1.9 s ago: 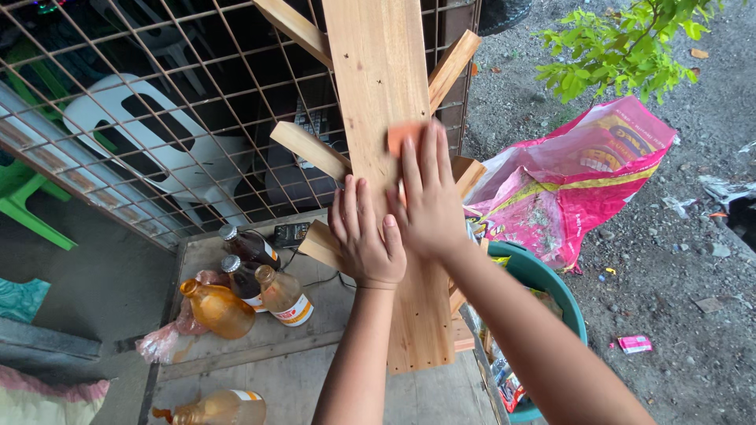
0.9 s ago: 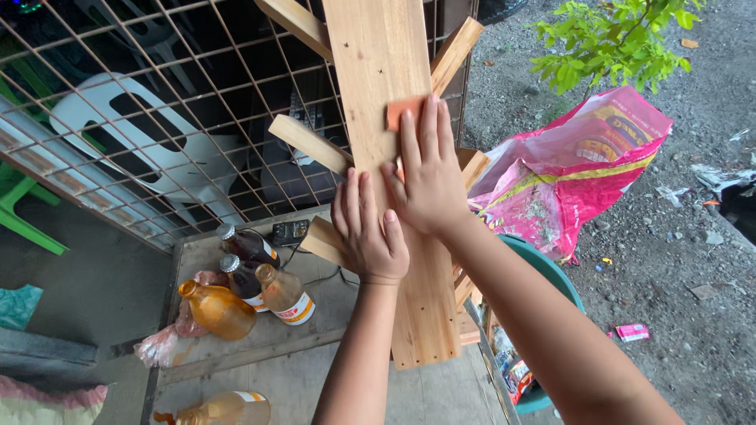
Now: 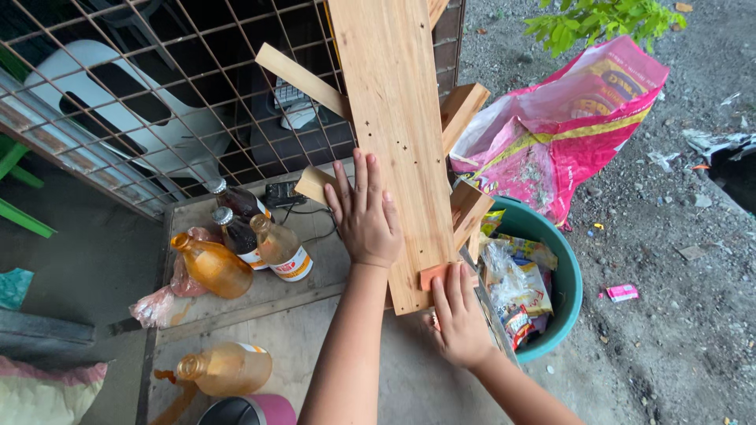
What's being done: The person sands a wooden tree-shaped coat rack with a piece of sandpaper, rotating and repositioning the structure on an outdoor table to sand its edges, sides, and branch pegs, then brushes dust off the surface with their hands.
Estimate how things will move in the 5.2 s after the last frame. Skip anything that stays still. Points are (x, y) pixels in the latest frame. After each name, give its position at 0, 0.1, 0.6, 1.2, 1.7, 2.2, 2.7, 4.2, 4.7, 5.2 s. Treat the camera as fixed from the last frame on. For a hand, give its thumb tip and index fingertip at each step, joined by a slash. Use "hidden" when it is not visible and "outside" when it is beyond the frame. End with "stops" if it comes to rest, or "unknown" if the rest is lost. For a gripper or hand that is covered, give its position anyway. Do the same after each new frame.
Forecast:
orange sandpaper piece: (439, 283) (427, 220) (426, 214) (422, 146) (418, 158) (398, 162) (394, 201) (402, 273) (400, 215) (399, 264)
left hand: (386, 194)/(371, 155) (384, 195)/(370, 156) (383, 197)/(369, 158) (381, 196)/(368, 161) (382, 196)/(359, 164) (351, 197)/(332, 162) (350, 197)/(330, 159) (347, 200)/(332, 163) stops
right hand: (417, 288)/(435, 247) (415, 250)/(433, 212) (415, 246)/(432, 206) (411, 209)/(431, 163) (406, 212)/(428, 167) (377, 210)/(386, 164) (373, 240)/(374, 193) (379, 286)/(375, 242) (382, 248)/(379, 206) (386, 293)/(380, 254)

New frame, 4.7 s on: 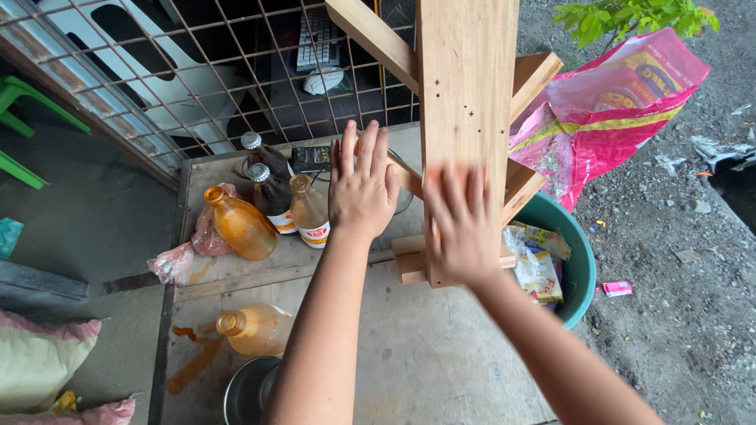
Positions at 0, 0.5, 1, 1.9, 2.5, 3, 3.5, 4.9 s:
orange sandpaper piece: (449, 187) (437, 238) (443, 256) (446, 240) (446, 144) (470, 95) (479, 198) (455, 121)
left hand: (393, 166)/(382, 127) (393, 166)/(383, 128) (393, 165)/(384, 128) (398, 167)/(378, 124) (400, 169)/(379, 126) (396, 170)/(377, 127) (410, 159)/(370, 125) (396, 168)/(372, 130)
right hand: (425, 219)/(429, 175) (421, 265)/(418, 226) (418, 273)/(420, 236) (418, 262)/(422, 221) (418, 212)/(433, 168) (432, 158)/(459, 109) (439, 229)/(469, 182) (415, 184)/(428, 136)

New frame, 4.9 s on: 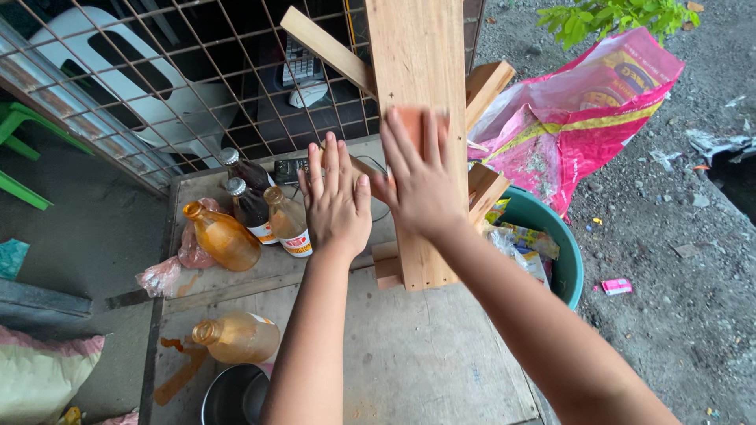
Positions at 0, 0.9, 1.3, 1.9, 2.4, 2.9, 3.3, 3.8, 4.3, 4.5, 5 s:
orange sandpaper piece: (417, 129) (416, 252) (402, 193) (396, 75) (414, 182) (437, 56) (459, 263) (458, 305) (475, 324) stops
left hand: (363, 176)/(340, 141) (360, 176)/(342, 139) (362, 177)/(343, 139) (364, 178)/(345, 140) (362, 178)/(343, 142) (367, 179)/(343, 144) (370, 169)/(339, 133) (383, 204)/(347, 155) (414, 199)/(361, 125) (421, 208)/(365, 129) (423, 229)/(364, 148)
right hand: (383, 190)/(392, 144) (393, 275)/(387, 241) (388, 237)/(389, 202) (378, 147)/(381, 109) (391, 215)/(390, 172) (400, 109)/(428, 54) (425, 287)/(445, 246) (435, 295)/(448, 241) (457, 217)/(489, 139) (460, 214)/(495, 131) (464, 225)/(494, 135)

